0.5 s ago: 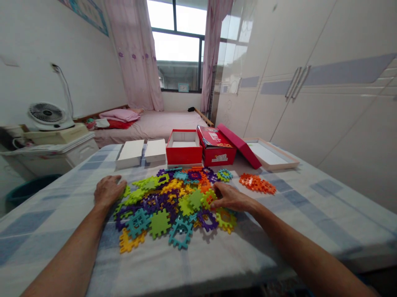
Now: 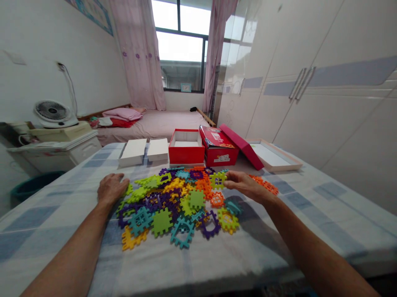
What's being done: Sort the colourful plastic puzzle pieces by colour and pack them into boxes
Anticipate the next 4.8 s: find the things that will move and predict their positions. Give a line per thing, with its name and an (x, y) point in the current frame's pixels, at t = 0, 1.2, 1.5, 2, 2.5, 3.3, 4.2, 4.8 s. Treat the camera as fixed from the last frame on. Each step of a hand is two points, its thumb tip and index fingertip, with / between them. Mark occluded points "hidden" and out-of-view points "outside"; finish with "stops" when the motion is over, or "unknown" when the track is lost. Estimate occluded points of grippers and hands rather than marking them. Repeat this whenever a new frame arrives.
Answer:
lime green window puzzle piece: (218, 179) (197, 216) stops
bunch of orange puzzle pieces: (204, 186) (203, 185) (205, 185) (215, 177) (260, 180) (249, 184) hidden hidden
orange square frame puzzle piece: (216, 199) (216, 199) (216, 199) (216, 199) (216, 199) (215, 190) (253, 178) hidden
left hand: (126, 178)/(122, 177) (234, 255)/(236, 240) (231, 242)/(232, 238) (225, 237)/(220, 239) (222, 233)/(223, 234) (207, 196)/(211, 189) (195, 187)/(197, 185) (189, 186)/(192, 182)
right hand: (222, 184)/(225, 186) (201, 189)/(206, 175) (205, 187)/(207, 180) (221, 175)/(218, 167) (266, 174)/(264, 168) (218, 190)/(216, 190) (253, 174)/(249, 174) (207, 183)/(206, 180)

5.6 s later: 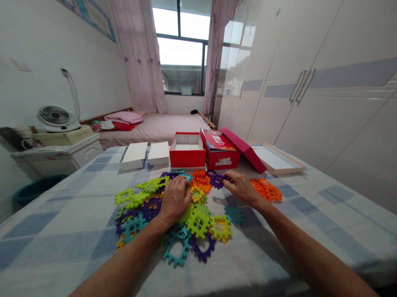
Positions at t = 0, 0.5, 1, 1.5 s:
purple puzzle piece: (217, 180) (222, 204) stops
right hand: (223, 182)/(220, 183) (206, 194)/(194, 173) (203, 187)/(193, 167) (203, 182)/(200, 168)

